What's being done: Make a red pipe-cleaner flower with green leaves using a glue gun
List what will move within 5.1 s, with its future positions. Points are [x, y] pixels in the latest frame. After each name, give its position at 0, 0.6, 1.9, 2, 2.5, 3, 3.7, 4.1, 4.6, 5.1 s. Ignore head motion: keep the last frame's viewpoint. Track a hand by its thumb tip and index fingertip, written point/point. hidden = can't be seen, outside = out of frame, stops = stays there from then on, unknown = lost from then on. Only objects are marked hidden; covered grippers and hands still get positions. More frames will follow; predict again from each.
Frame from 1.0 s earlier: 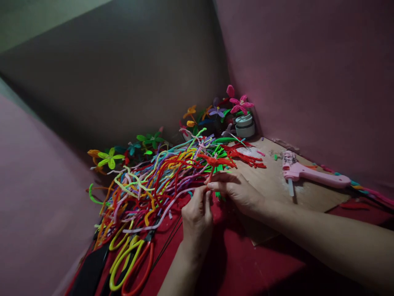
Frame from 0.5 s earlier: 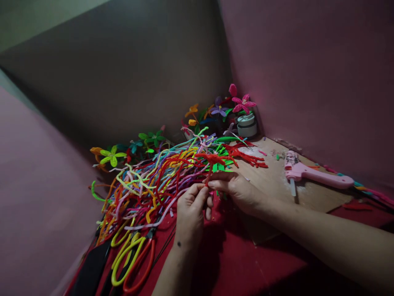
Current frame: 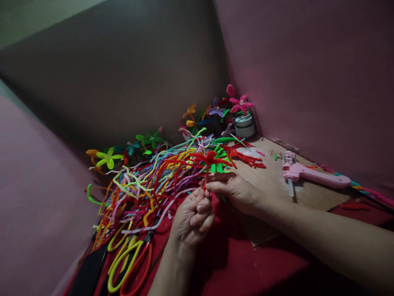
left hand: [206, 191]/[208, 195] [213, 194]/[211, 187] [211, 194]/[212, 190] [209, 194]/[212, 189] [209, 191]/[209, 198] [211, 193]/[212, 199] [203, 194]/[207, 189] [206, 189]/[208, 193] [208, 190]/[211, 199] [204, 190]/[206, 195]

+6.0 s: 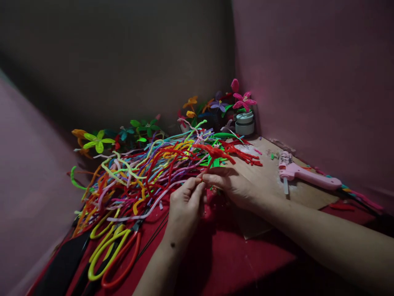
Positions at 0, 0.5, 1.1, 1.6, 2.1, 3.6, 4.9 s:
left hand: [205, 185]/[209, 190] [205, 183]/[208, 189] [205, 179]/[209, 182] [202, 183]/[205, 190] [206, 186]/[209, 183] [203, 185]/[208, 189] [209, 185]/[213, 197]

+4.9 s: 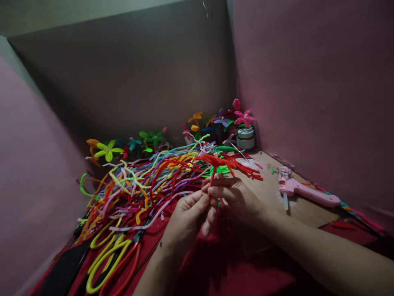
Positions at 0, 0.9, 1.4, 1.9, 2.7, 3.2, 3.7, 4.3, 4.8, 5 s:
left hand: [211, 197]/[215, 209] [204, 193]/[207, 200] [206, 193]/[210, 202] [202, 198]/[208, 199] [208, 194]/[211, 204] [208, 194]/[210, 205] [207, 197]/[210, 205] [205, 195]/[210, 196] [206, 195]/[210, 206] [210, 195]/[212, 203]

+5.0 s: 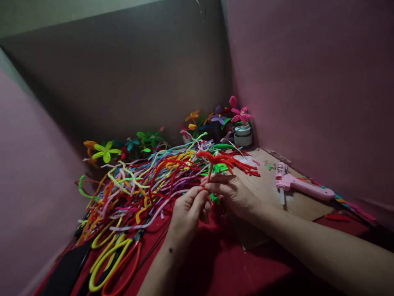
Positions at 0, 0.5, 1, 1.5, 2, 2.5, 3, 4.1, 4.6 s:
left hand: [207, 193]/[210, 200] [204, 197]/[210, 195] [205, 191]/[207, 200] [211, 195]/[211, 203] [206, 192]/[206, 201] [208, 196]/[209, 194] [205, 191]/[206, 197] [208, 192]/[206, 193] [205, 191]/[207, 198]

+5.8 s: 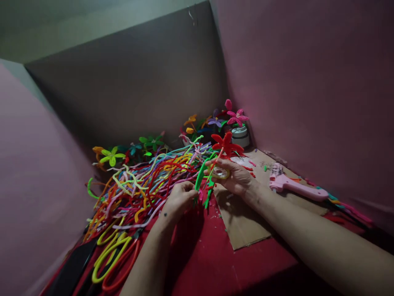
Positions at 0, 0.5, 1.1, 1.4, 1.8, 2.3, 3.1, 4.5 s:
red pipe-cleaner flower: [225, 145] [209, 154] [209, 157] [205, 161] [207, 160] stops
green pipe-cleaner leaf: [201, 174] [200, 171] [183, 165] [195, 167] [197, 165] [197, 163] stops
left hand: [200, 193]/[199, 194] [202, 192]/[201, 193] [192, 185]/[191, 185] [200, 186]/[196, 189] [201, 183]/[200, 186] [204, 187]/[205, 183] [206, 183]/[204, 181] unknown
right hand: [217, 162]/[214, 162] [207, 178]/[206, 178] [204, 181]/[202, 182] [199, 185]/[198, 187] [203, 182]/[201, 182] [204, 181]/[206, 183] [202, 180]/[200, 182] [204, 181]/[204, 181]

